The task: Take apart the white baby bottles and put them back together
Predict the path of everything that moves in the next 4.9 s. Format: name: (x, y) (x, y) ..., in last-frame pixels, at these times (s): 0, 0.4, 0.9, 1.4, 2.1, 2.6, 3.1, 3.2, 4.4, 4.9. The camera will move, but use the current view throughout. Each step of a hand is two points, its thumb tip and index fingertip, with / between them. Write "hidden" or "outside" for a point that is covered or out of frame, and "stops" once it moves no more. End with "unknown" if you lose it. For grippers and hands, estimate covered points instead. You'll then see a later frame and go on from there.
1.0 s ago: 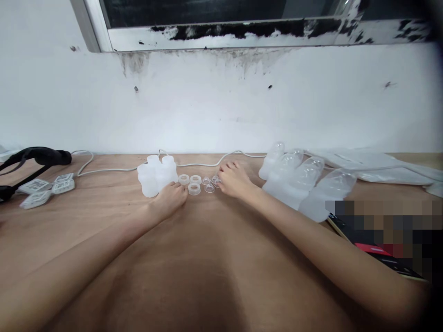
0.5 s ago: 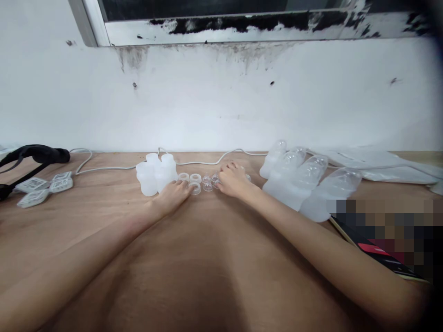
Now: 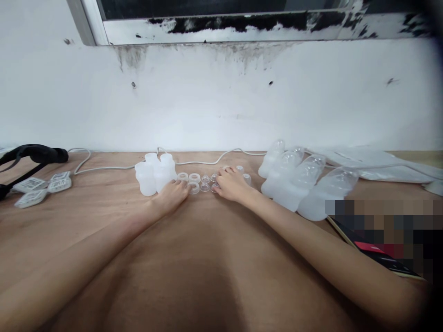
white bottle body: (293, 191) (293, 191) (287, 198) (196, 225) (168, 214) (199, 217) (201, 221) (203, 219) (141, 196) (143, 192)
clear bottle cap: (314, 167) (314, 167) (275, 190) (228, 219) (250, 194) stops
white screw ring: (306, 176) (306, 176) (265, 199) (218, 225) (181, 204) (212, 214) (214, 223) (215, 219) (212, 228) (210, 220)
clear bottle nipple: hidden hidden hidden hidden (190, 197) (224, 213) (227, 219) (227, 219) (217, 222) (218, 221)
left hand: (182, 192)/(191, 187) (186, 193)/(192, 187) (187, 193)/(197, 181) (232, 243)/(225, 194) (183, 215)/(179, 199) (219, 229)/(208, 204) (212, 240)/(212, 214) (213, 233)/(209, 208) (153, 195)/(142, 185) (155, 204)/(139, 185)
right hand: (214, 187)/(219, 181) (217, 182)/(221, 173) (286, 184)/(295, 177) (221, 209)/(227, 216) (247, 200)/(251, 187) (207, 213)/(212, 223) (218, 231)/(206, 214) (217, 228)/(211, 205) (210, 235)/(209, 216) (207, 231)/(210, 214)

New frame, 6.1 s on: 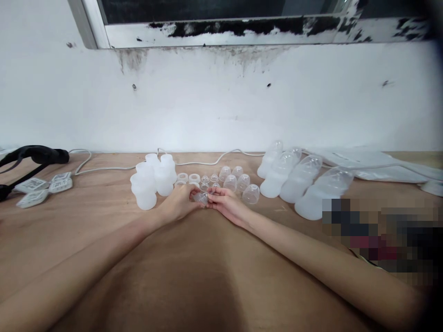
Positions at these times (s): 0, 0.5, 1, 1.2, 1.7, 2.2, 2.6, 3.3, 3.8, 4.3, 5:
white bottle body: (274, 182) (274, 182) (273, 183) (273, 184) (273, 179) (239, 157) (238, 161) (208, 191) (198, 223) (175, 213) (189, 206)
clear bottle cap: (287, 160) (287, 160) (284, 156) (283, 155) (281, 151) hidden hidden (224, 175) (234, 219) (235, 194) (234, 190)
white screw ring: hidden hidden hidden hidden hidden hidden hidden (217, 181) (213, 219) (189, 205) (201, 203)
clear bottle nipple: hidden hidden hidden hidden hidden hidden hidden hidden (226, 219) (199, 199) hidden
left hand: (204, 205)/(200, 195) (194, 204)/(194, 193) (194, 202)/(194, 191) (193, 204)/(194, 192) (193, 209)/(199, 192) (196, 212)/(202, 195) (190, 215)/(197, 196) (218, 198)/(212, 183) (200, 234)/(202, 211) (182, 218)/(182, 199) (199, 223)/(193, 200)
right hand: (208, 195)/(208, 192) (211, 196)/(208, 192) (258, 178)/(255, 169) (278, 171)/(281, 158) (275, 163)/(287, 151) (245, 160)/(252, 154) (235, 161)/(240, 158) (216, 203)/(214, 189) (232, 226)/(221, 206) (231, 200)/(236, 183) (214, 219)/(204, 200)

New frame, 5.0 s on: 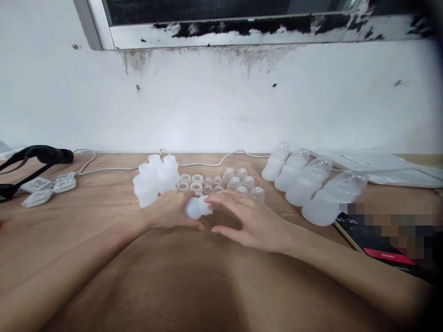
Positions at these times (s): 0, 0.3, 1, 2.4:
white bottle body: (192, 208) (200, 216) (163, 192) (167, 190)
white screw ring: (205, 206) (215, 211) (218, 222) (183, 196)
clear bottle nipple: hidden hidden (220, 218) (224, 195)
left hand: (203, 226)/(197, 202) (208, 232)/(203, 204) (170, 193)/(161, 173) (184, 206)/(185, 203)
right hand: (218, 223)/(208, 203) (217, 207)/(211, 201) (219, 227)/(219, 217) (224, 197)/(226, 192)

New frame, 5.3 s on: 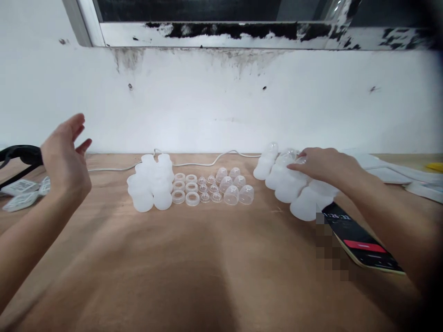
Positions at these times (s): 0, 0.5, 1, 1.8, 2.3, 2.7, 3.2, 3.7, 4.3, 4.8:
white bottle body: (290, 186) (221, 199) (153, 234) (199, 214) (184, 229) (184, 232) (113, 271) (135, 251) (156, 244) (138, 221)
clear bottle cap: (305, 162) (251, 176) (256, 213) (253, 204) stops
white screw ring: hidden (236, 186) (174, 213) (210, 212) (211, 220) (208, 221) (156, 241) (163, 224) (181, 224) (229, 206)
clear bottle nipple: hidden hidden (181, 204) (221, 209) (221, 217) (219, 215) (213, 214) (215, 212) (205, 208) (206, 208)
left hand: (71, 127)/(77, 115) (235, 213)/(227, 167) (180, 222)/(177, 203) (215, 228)/(200, 201) (217, 247)/(210, 226) (216, 250)/(207, 221) (150, 227)/(153, 264) (162, 234)/(164, 237) (182, 238)/(186, 227) (150, 218)/(146, 200)
right hand: (285, 167)/(297, 160) (237, 185)/(236, 172) (253, 212)/(254, 197) (211, 213)/(222, 218) (222, 227)/(212, 218) (219, 220)/(215, 217) (222, 221)/(212, 216) (213, 214)/(213, 210) (204, 204)/(205, 195) (225, 219)/(226, 196)

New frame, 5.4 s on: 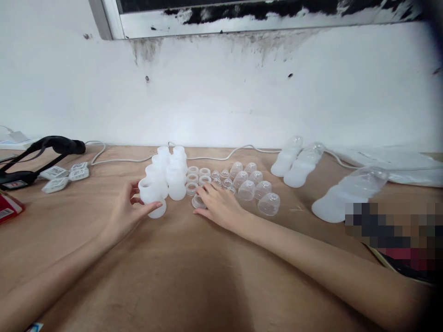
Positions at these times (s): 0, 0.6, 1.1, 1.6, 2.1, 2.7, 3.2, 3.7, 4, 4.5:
white bottle body: (334, 202) (289, 166) (271, 213) (185, 243) (185, 228) (212, 216) (211, 219) (192, 233) (202, 222) (175, 194)
clear bottle cap: (372, 179) (352, 183) (332, 186) (283, 184) (254, 206) stops
white screw ring: hidden hidden (315, 195) (218, 224) (203, 201) (229, 215) (231, 216) (221, 220) (225, 208) (227, 221)
clear bottle nipple: hidden hidden hidden (230, 215) (210, 191) (241, 215) (240, 216) (234, 215) (234, 201) (233, 216)
left hand: (160, 202)/(148, 184) (161, 206)/(149, 186) (224, 246)/(225, 200) (215, 255)/(225, 240) (206, 220)/(204, 212) (222, 236)/(215, 208) (217, 235)/(218, 203) (211, 247)/(210, 224) (211, 237)/(213, 213) (178, 202)/(172, 181)
right hand: (196, 211)/(199, 195) (271, 172)/(278, 154) (291, 187)/(312, 182) (274, 208)/(277, 188) (248, 211)/(246, 201) (231, 224)/(221, 212) (235, 216)/(228, 215) (239, 221)/(224, 212) (234, 206)/(226, 199) (236, 220)/(229, 215)

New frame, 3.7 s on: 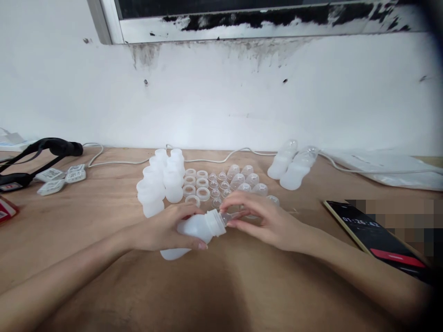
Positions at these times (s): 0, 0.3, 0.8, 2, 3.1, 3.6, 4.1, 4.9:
white bottle body: (188, 235) (198, 225) (171, 197) stops
white screw ring: (217, 222) (221, 210) (223, 223) (209, 223) (206, 204) (208, 205) (210, 206) hidden
clear bottle nipple: (228, 218) (230, 203) (229, 218) (232, 203) (235, 204) (235, 204) (235, 204) hidden
white bottle body: (295, 174) (295, 174) (295, 174) (295, 174) (295, 174) (259, 212) (195, 243) (214, 217)
clear bottle cap: (310, 154) (310, 154) (310, 154) (310, 154) (307, 153) (311, 185) hidden hidden
white screw ring: hidden hidden hidden hidden hidden (286, 192) (223, 226) (240, 211)
clear bottle nipple: hidden hidden hidden hidden hidden (302, 186) (236, 220) (251, 210)
left hand: (206, 249)/(206, 226) (206, 239)/(209, 215) (174, 205)/(168, 183) (203, 224)/(209, 217) (207, 214)/(213, 203) (262, 237)/(254, 194) (192, 246)/(198, 228) (210, 230)/(217, 203)
right hand: (234, 223)/(220, 214) (230, 209)/(222, 202) (231, 222)/(225, 218) (233, 209)/(227, 205) (294, 160)/(310, 146) (284, 203)/(288, 187) unknown

